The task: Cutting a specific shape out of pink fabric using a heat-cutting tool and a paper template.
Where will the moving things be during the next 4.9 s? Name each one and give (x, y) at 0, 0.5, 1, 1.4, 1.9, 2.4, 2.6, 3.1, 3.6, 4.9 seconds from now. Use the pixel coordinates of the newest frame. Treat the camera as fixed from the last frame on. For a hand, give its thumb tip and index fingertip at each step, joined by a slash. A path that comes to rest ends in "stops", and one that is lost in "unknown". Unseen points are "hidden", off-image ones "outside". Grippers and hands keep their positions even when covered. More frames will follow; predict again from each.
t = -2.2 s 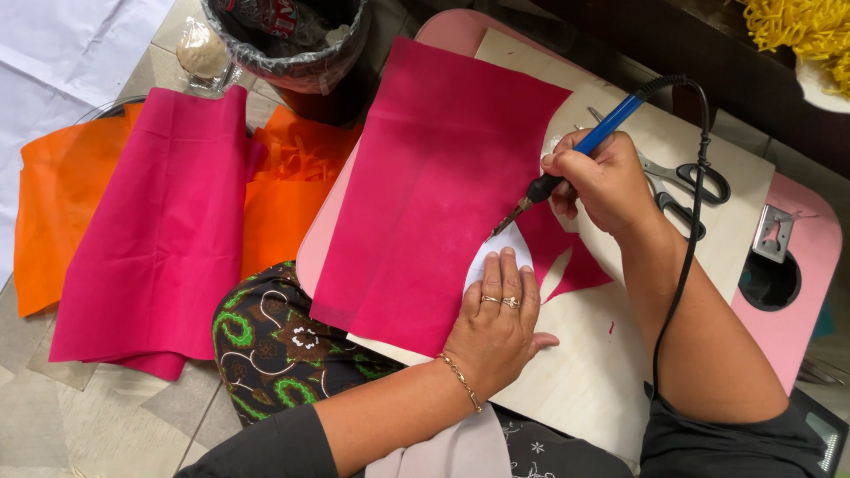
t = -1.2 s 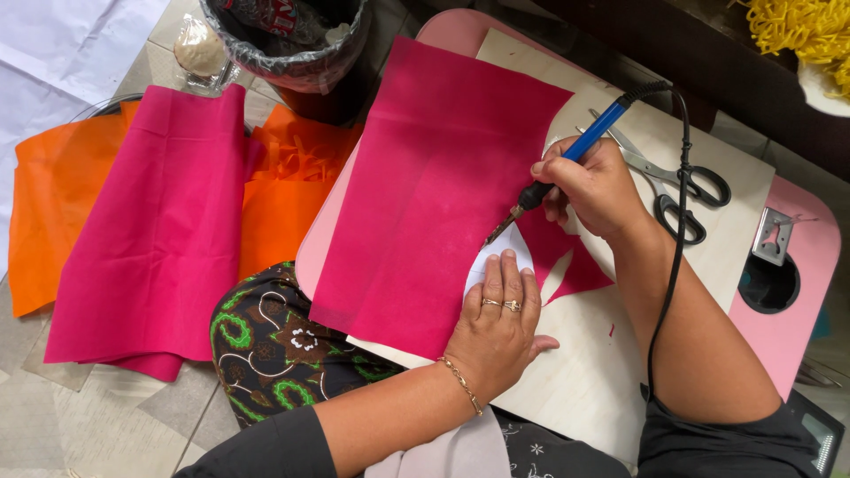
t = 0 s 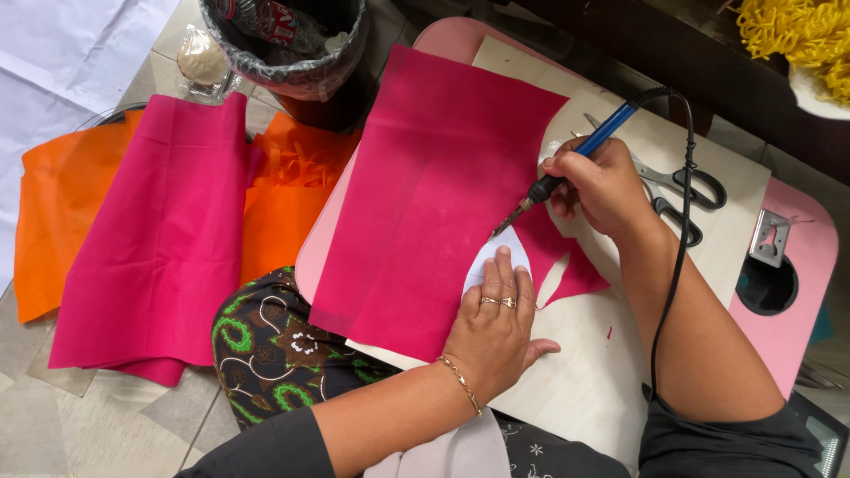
blue soldering iron: (567, 167) (574, 165) (581, 162) (584, 161) (590, 158) (592, 157) (593, 157) (597, 155) (601, 153) (604, 298)
left hand: (558, 345)/(523, 269) (565, 338)/(518, 257) (565, 335)/(518, 254) (568, 333)/(519, 252) (566, 333)/(519, 249) (567, 332)/(520, 249) (567, 332)/(518, 248) (568, 332)/(519, 248) (568, 332)/(518, 248) (554, 308)/(517, 246)
right hand: (550, 164)/(554, 177) (559, 161)/(560, 173) (564, 158)/(569, 171) (565, 156)/(571, 163) (574, 153)/(578, 161) (577, 152)/(580, 161) (579, 152)/(582, 160) (582, 150)/(586, 159) (586, 146)/(590, 157) (576, 278)/(585, 276)

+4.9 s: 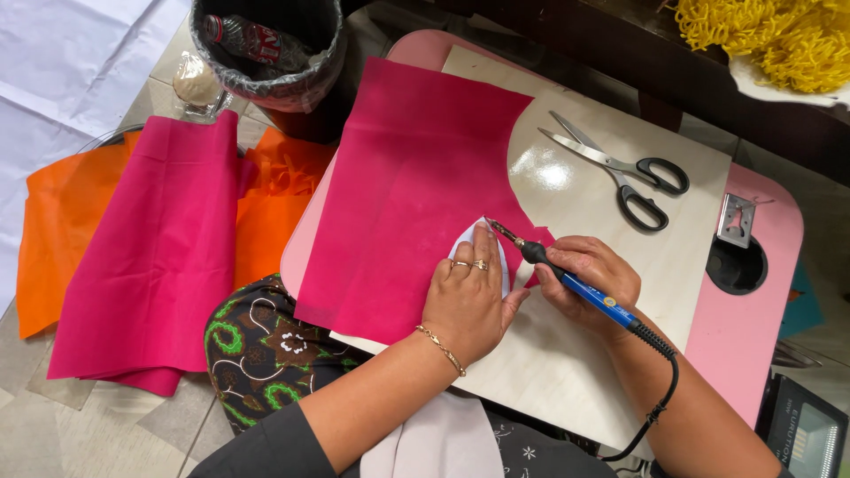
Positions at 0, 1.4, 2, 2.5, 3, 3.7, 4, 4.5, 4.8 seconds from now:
blue soldering iron: (564, 276) (617, 300) (774, 278) (745, 263) stops
white paper petal template: (477, 263) (477, 263) (477, 263) (477, 263) (477, 263) (477, 263) (478, 277) (491, 326) (507, 375)
left hand: (527, 295)/(489, 238) (526, 291)/(493, 239) (524, 286)/(492, 239) (514, 283)/(491, 239) (503, 281)/(489, 248) (439, 268)/(447, 224) (437, 268)/(450, 224) (436, 271)/(456, 231) (448, 264)/(468, 233)
right hand: (539, 260)/(549, 259) (588, 285)/(598, 277) (784, 267)/(756, 261) (757, 272)/(734, 253) (537, 349)/(525, 331) (483, 371)/(490, 325) (450, 328)/(459, 272) (466, 377)/(477, 322) (449, 342)/(464, 271)

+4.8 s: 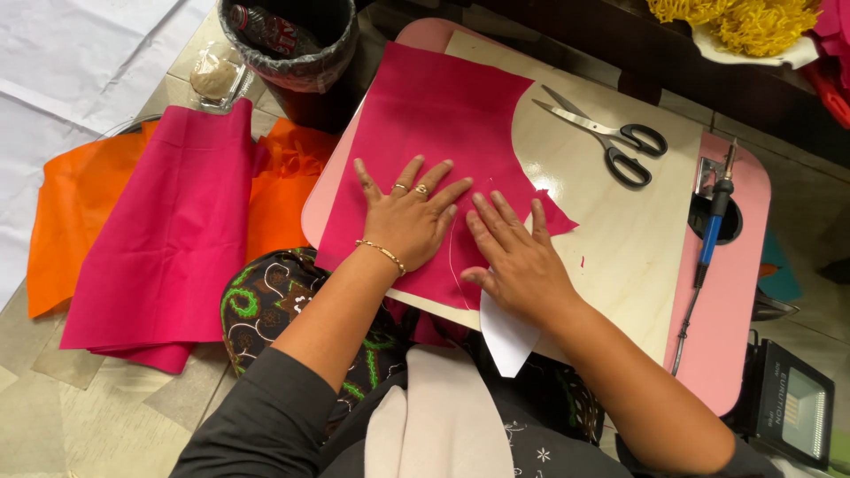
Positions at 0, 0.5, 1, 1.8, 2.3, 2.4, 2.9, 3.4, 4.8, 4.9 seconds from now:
white paper petal template: (509, 325) (510, 329) (516, 333) (575, 313) (575, 313) (575, 313) (575, 313) (575, 313) (476, 161) (476, 162)
pink fabric sheet with cutouts: (426, 162) (426, 162) (415, 151) (412, 160) (413, 166) (413, 166) (413, 166) (413, 166) (427, 240) (429, 238)
pink fabric petal: (474, 252) (477, 247) (484, 250) (482, 257) (603, 270) (699, 216) outside outside hidden hidden
left hand: (453, 207)/(470, 182) (455, 203)/(472, 176) (443, 198)/(460, 168) (457, 212)/(455, 179) (451, 218)/(449, 177) (451, 218)/(450, 177) (448, 219)/(453, 172) (448, 221)/(449, 178) (458, 234)/(453, 207) (460, 211)/(452, 196)
right hand: (456, 279)/(467, 214) (453, 282)/(465, 217) (459, 290)/(468, 225) (494, 353)/(508, 297) (646, 262)/(640, 241) (774, 154)/(768, 143) outside (729, 126)/(770, 63) (496, 203)/(487, 175) (523, 215)/(514, 197)

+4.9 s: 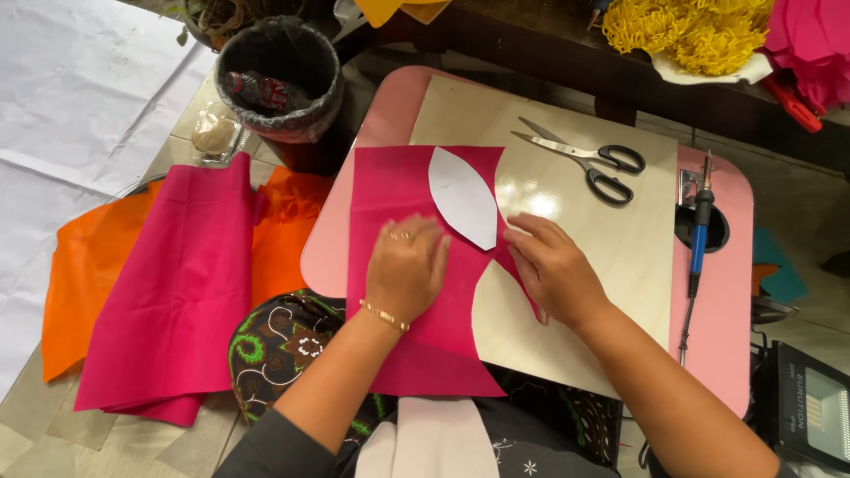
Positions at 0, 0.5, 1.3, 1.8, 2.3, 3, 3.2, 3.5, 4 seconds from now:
left hand: (451, 245)/(442, 231) (482, 218)/(471, 174) (484, 219)/(470, 172) (484, 220)/(465, 169) (483, 221)/(465, 169) (487, 224)/(452, 151) (486, 224)/(454, 157) (487, 222)/(471, 169) (492, 225)/(473, 170)
right hand: (510, 245)/(500, 228) (511, 259)/(509, 247) (514, 257)/(512, 247) (514, 256)/(504, 225) (512, 258)/(490, 238) (525, 257)/(491, 240) (514, 260)/(490, 239) (519, 260)/(490, 241) (753, 237)/(713, 212)

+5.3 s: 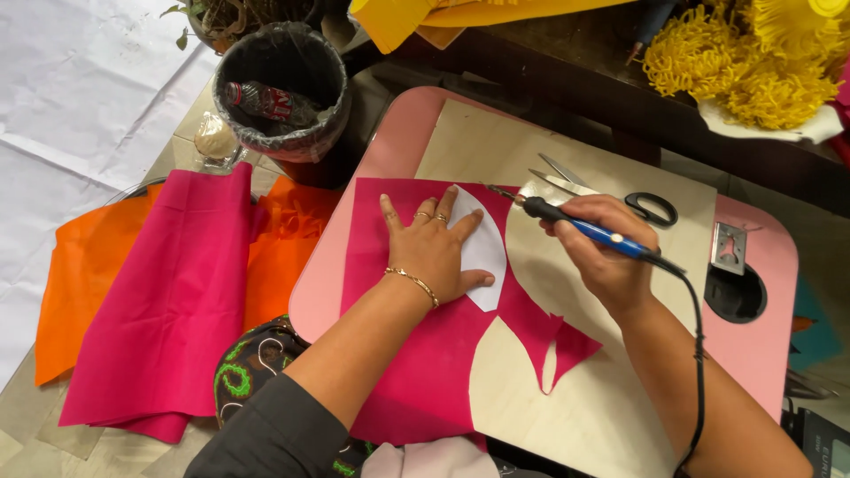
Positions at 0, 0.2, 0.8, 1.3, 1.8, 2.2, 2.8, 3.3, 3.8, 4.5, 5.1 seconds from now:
blue soldering iron: (574, 224) (550, 212) (534, 212) (537, 208) (542, 207) (549, 214) (537, 210) (537, 214) (542, 219) (548, 222) (552, 228)
right hand: (554, 223)/(563, 209) (528, 212)/(536, 197) (518, 211)/(521, 199) (523, 208)/(524, 198) (527, 210)/(529, 199) (535, 218)/(536, 205) (525, 214)/(526, 201) (523, 218)/(523, 206) (530, 224)/(529, 211) (535, 228)/(535, 215) (539, 233)/(538, 221)

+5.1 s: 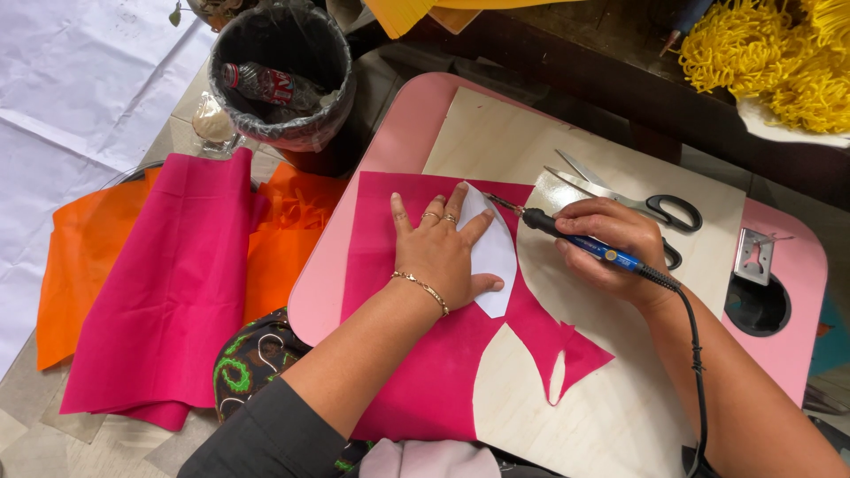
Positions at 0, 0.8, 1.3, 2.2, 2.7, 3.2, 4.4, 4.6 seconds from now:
blue soldering iron: (571, 235) (577, 246) (578, 241) (582, 261) (586, 267) (584, 275) (585, 293) (586, 294)
right hand: (557, 241)/(556, 227) (565, 251)/(564, 230) (566, 245)/(589, 244) (566, 264)/(588, 263) (571, 270)/(591, 271) (569, 275)/(591, 275) (572, 295)/(593, 300) (574, 298)/(595, 305)

